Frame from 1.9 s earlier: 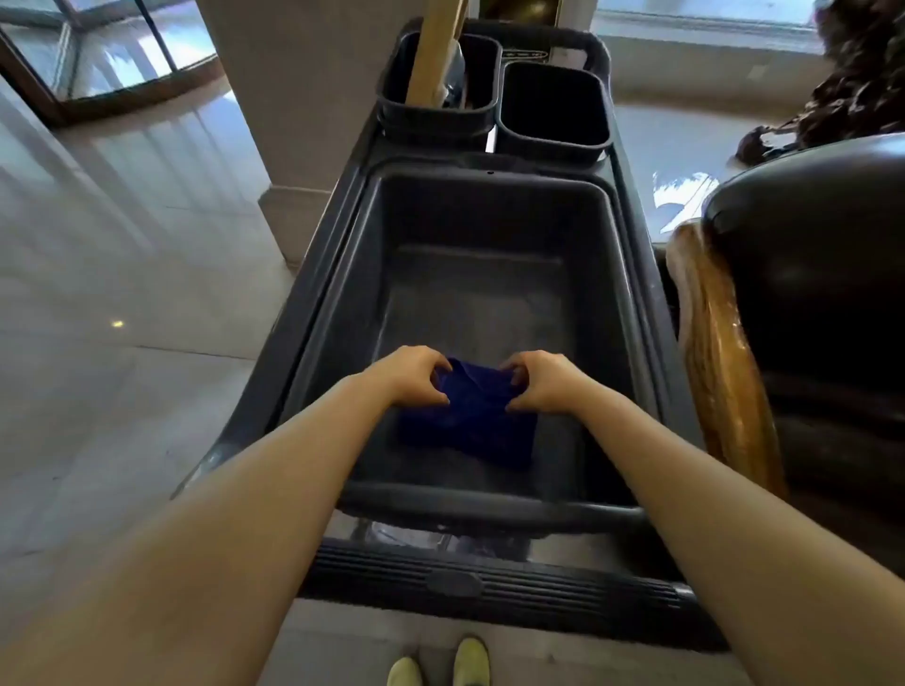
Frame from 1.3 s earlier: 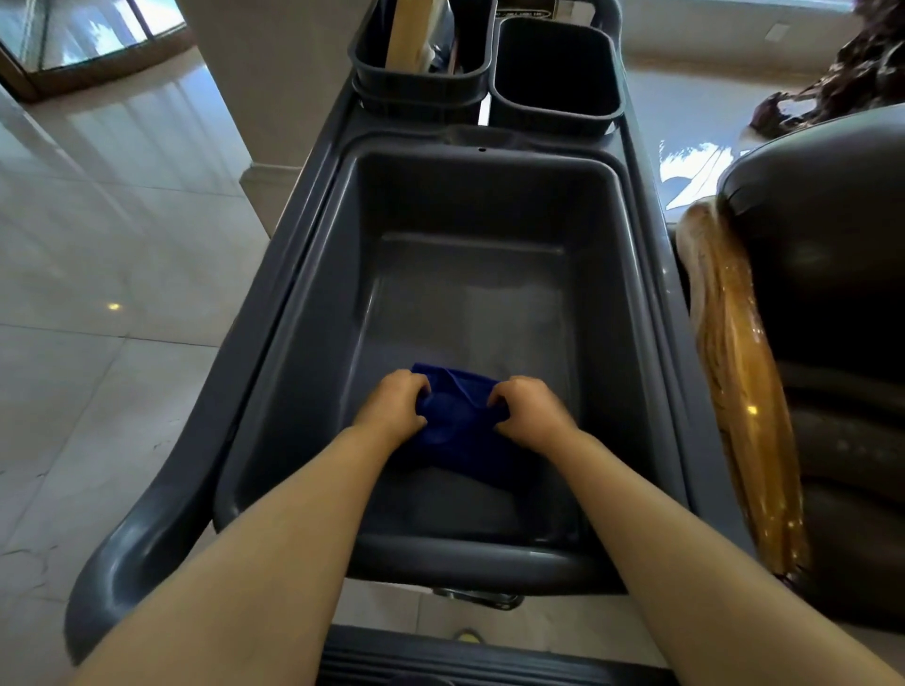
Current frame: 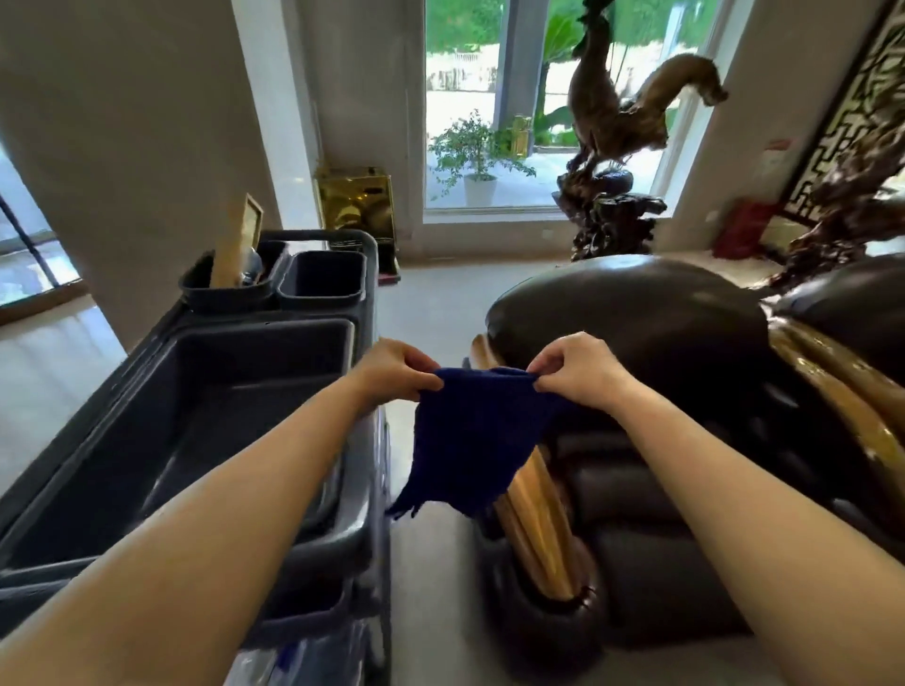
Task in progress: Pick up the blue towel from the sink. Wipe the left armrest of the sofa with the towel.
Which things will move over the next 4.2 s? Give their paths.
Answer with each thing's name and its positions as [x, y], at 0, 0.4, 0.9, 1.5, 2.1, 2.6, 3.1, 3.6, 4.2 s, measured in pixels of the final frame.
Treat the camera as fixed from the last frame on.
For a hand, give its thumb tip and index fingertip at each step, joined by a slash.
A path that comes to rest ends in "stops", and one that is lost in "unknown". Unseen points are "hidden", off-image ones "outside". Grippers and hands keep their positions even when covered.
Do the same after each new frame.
blue towel: [474, 434] [598, 447] [565, 449] [530, 458] [524, 455] [515, 418] [509, 405] [508, 402] [510, 411]
left hand: [434, 388]/[437, 382] [558, 413]/[572, 407] [538, 440]/[545, 433] [500, 426]/[499, 422] [516, 440]/[502, 427] [509, 404]/[495, 391] [500, 394]/[493, 376] [501, 394]/[489, 374] [502, 399]/[492, 381]
right hand: [536, 386]/[523, 377] [642, 412]/[632, 404] [591, 439]/[590, 429] [540, 418]/[535, 408] [521, 440]/[523, 420] [511, 406]/[515, 386] [504, 394]/[512, 366] [501, 383]/[489, 366] [509, 391]/[495, 382]

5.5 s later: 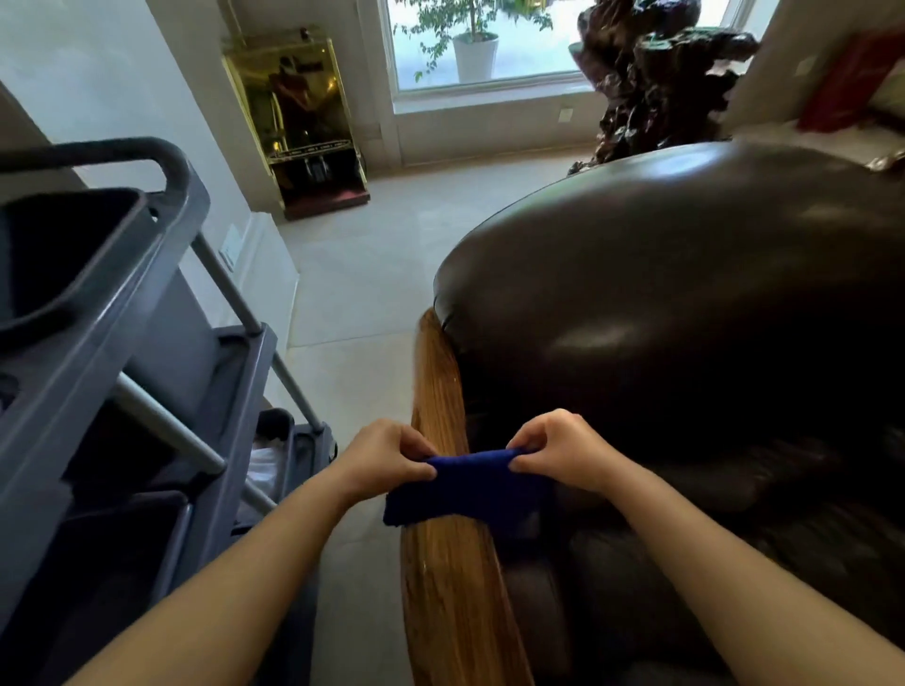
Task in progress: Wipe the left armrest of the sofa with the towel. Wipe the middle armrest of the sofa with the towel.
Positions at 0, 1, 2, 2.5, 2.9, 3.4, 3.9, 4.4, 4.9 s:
blue towel: [471, 487] hidden outside outside outside outside outside outside outside

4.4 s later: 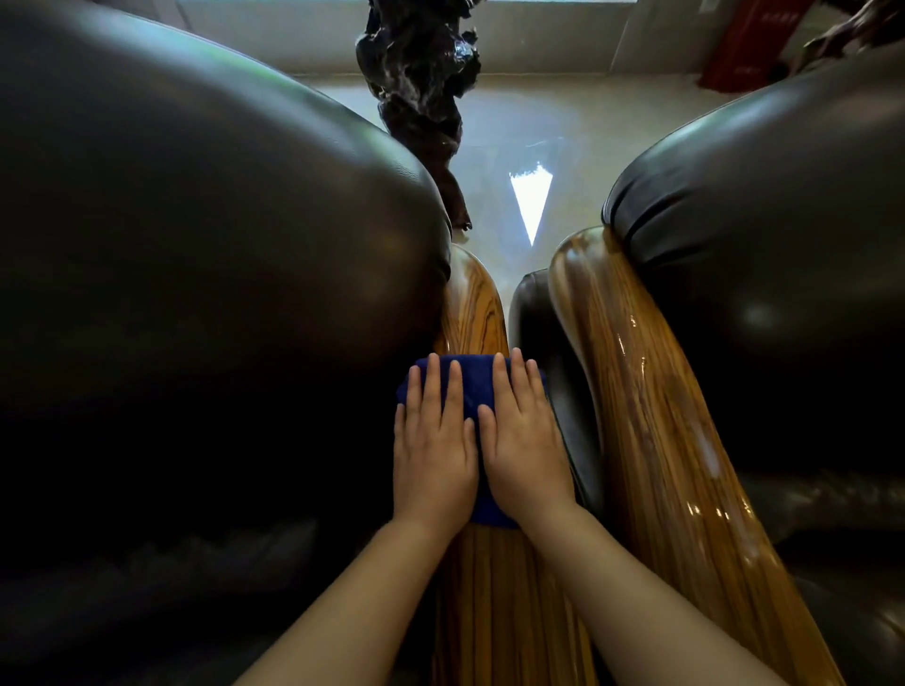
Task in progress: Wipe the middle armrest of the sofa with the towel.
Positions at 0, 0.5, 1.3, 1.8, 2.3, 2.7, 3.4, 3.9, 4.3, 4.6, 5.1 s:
blue towel: [475, 436] [477, 448] [503, 533] [736, 657] hidden outside [862, 664] [768, 599] [701, 457] [673, 397] [672, 384]
left hand: [468, 412]/[445, 360] [468, 432]/[462, 379] [463, 512]/[473, 485] [629, 592]/[643, 514] unknown
right hand: [481, 402]/[503, 351] [486, 413]/[493, 365] [530, 486]/[524, 488] outside/[863, 505] unknown

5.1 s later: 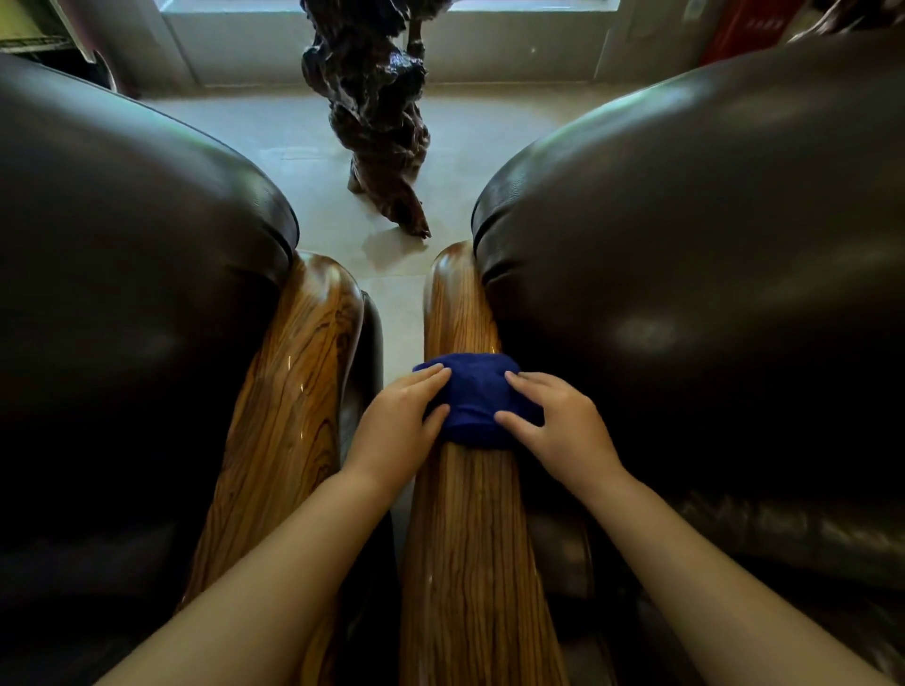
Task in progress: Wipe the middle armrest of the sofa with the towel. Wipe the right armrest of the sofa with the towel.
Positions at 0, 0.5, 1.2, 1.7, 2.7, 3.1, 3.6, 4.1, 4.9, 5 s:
blue towel: [475, 400] [475, 387] [588, 414] hidden hidden hidden outside outside outside outside
left hand: [445, 401]/[447, 356] [453, 384]/[456, 340] [536, 377]/[541, 337] unknown
right hand: [499, 411]/[509, 366] [492, 384]/[491, 347] [686, 399]/[643, 346] unknown

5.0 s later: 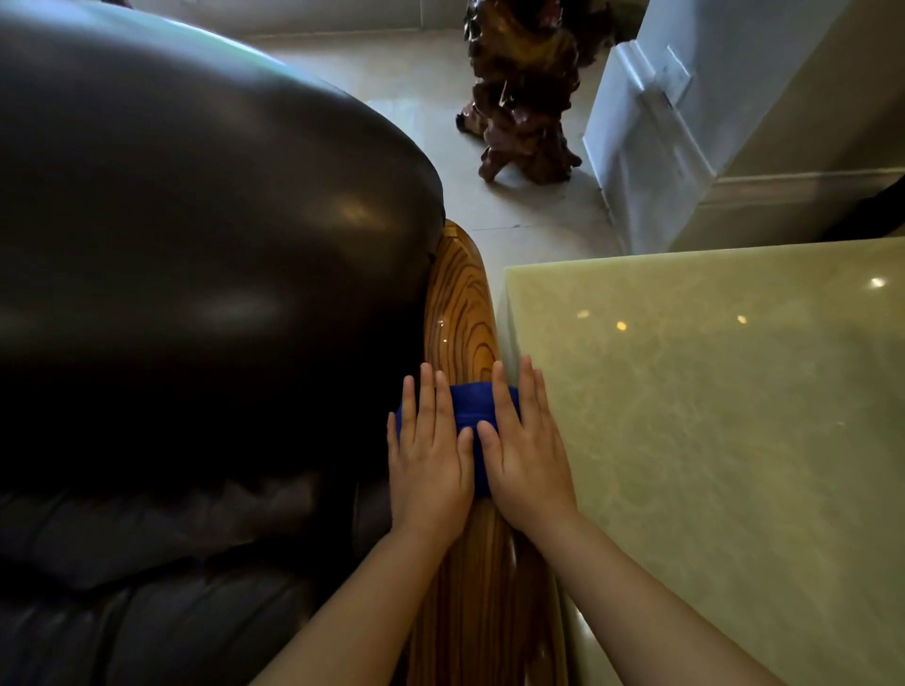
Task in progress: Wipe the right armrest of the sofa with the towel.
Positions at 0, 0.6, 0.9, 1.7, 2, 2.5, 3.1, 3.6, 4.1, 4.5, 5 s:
blue towel: [474, 430] [474, 343] [469, 349] [479, 361] [483, 427] [509, 328] hidden hidden hidden hidden hidden
left hand: [462, 423]/[433, 374] [471, 322]/[455, 276] [435, 348]/[441, 313] [459, 359]/[462, 318] [459, 421]/[469, 393] [424, 294]/[434, 237] unknown
right hand: [483, 419]/[505, 362] [481, 324]/[502, 284] [501, 352]/[504, 313] [493, 364]/[499, 321] [508, 407]/[503, 386] [621, 278]/[599, 249] unknown

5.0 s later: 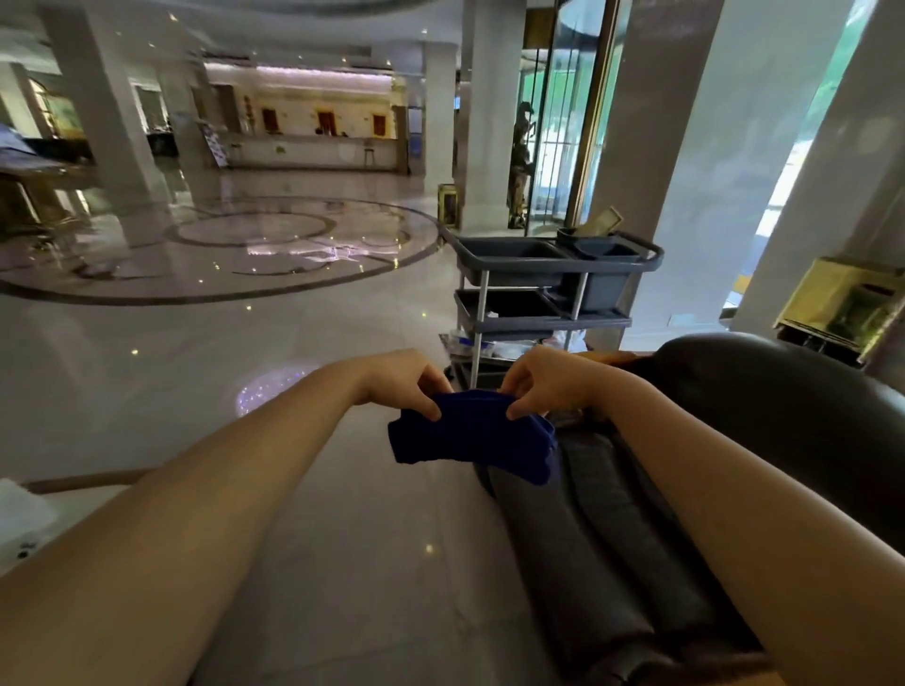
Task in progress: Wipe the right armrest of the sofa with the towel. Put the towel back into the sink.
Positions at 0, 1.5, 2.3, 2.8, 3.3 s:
blue towel: [472, 431] [435, 217] [486, 213] [498, 246] [491, 269]
left hand: [440, 411]/[459, 404] [426, 209]/[433, 209] [481, 207]/[486, 208] [495, 240]/[500, 243] [491, 265]/[496, 267]
right hand: [506, 414]/[495, 406] [447, 214]/[444, 210] [494, 211]/[494, 211] [505, 245]/[507, 247] [500, 268]/[502, 271]

